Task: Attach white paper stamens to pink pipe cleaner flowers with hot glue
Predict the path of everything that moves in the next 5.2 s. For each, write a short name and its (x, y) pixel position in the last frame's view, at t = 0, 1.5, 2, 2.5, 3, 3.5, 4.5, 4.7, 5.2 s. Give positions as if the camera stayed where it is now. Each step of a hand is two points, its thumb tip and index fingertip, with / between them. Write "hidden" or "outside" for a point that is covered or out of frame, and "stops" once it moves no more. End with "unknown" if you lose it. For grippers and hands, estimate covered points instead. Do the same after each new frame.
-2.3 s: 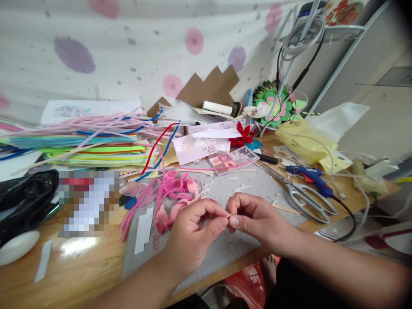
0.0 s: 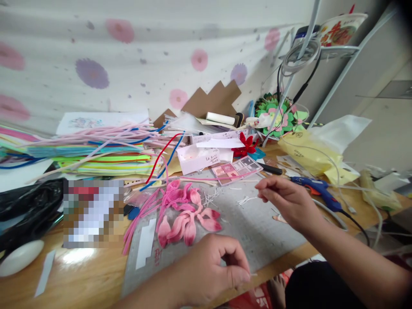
white paper strip: (46, 273) (46, 273) (46, 273) (46, 273) (46, 273) (46, 273) (46, 273) (40, 276) outside
tiny white paper stamen: (253, 275) (250, 272) (250, 269) (252, 273) (254, 277) (257, 281) outside outside outside
left hand: (248, 279)/(247, 281) (247, 278)/(245, 280) (245, 275)/(246, 276) (244, 271)/(244, 274) (245, 260)/(242, 265) (249, 286)/(254, 292) outside outside outside
right hand: (259, 189)/(256, 189) (253, 195)/(253, 199) (255, 193)/(254, 197) (311, 179)/(308, 180) (298, 197)/(295, 199) (267, 202)/(265, 207) (78, 287)/(86, 271) outside outside

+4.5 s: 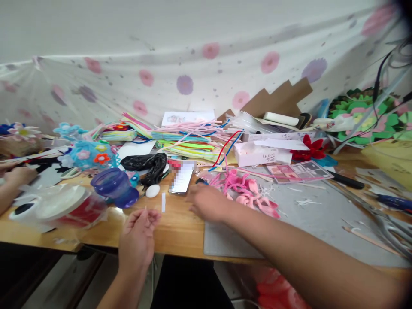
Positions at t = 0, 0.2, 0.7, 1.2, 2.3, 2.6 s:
white paper strip: (164, 203) (162, 201) (169, 241) (299, 215) (308, 215) (297, 210)
tiny white paper stamen: (145, 209) (132, 216) (145, 223) (269, 225) hidden hidden
left hand: (151, 210)/(148, 213) (137, 216)/(132, 221) (149, 224)/(146, 226) (259, 222)/(264, 230) (306, 217)/(302, 221) (305, 211)/(298, 218)
right hand: (189, 210)/(189, 205) (155, 236)/(163, 213) (167, 267)/(171, 262) (318, 205)/(317, 210) (315, 198)/(312, 194) (355, 186)/(347, 185)

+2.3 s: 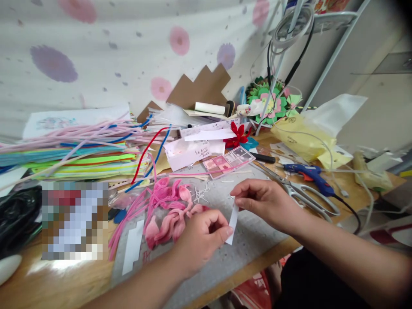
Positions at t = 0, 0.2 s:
white paper strip: (233, 221) (224, 217)
right hand: (232, 204)/(230, 199) (263, 175)/(258, 175)

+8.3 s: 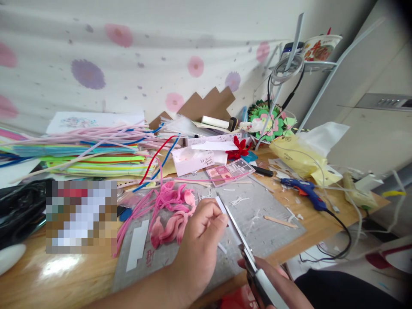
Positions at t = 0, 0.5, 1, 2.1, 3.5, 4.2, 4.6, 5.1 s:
white paper strip: (221, 206) (211, 212) (194, 231) (114, 293) (150, 235) (150, 235) hidden hidden
narrow white paper strip: (222, 249) (222, 249) (222, 249) (222, 249) (242, 235) (233, 233) (219, 215) (231, 232)
large silver scissors: hidden (295, 210) (290, 201) stops
left hand: (226, 214)/(223, 232) (217, 207)/(215, 218) (203, 234)/(201, 247) outside (206, 255)/(207, 254) (236, 240)/(231, 247) (228, 224)/(223, 233) (235, 239)/(228, 249)

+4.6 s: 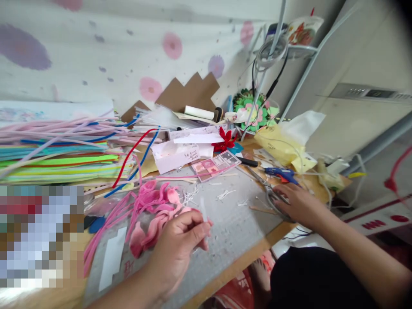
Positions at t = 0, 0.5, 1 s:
narrow white paper strip: (204, 215) (217, 223) (215, 219)
left hand: (213, 224)/(209, 233) (222, 239)/(214, 250) (217, 236)/(212, 248)
right hand: (274, 195)/(270, 189) (217, 220)/(222, 223) (248, 201)/(242, 195)

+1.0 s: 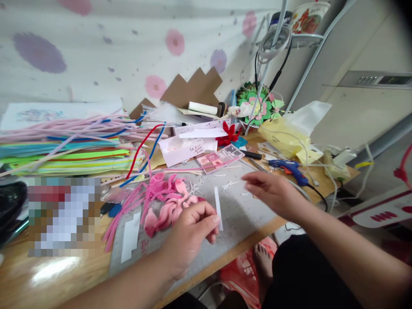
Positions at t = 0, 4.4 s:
narrow white paper strip: (218, 209) (185, 184)
left hand: (219, 217)/(215, 227) (195, 197)/(198, 208)

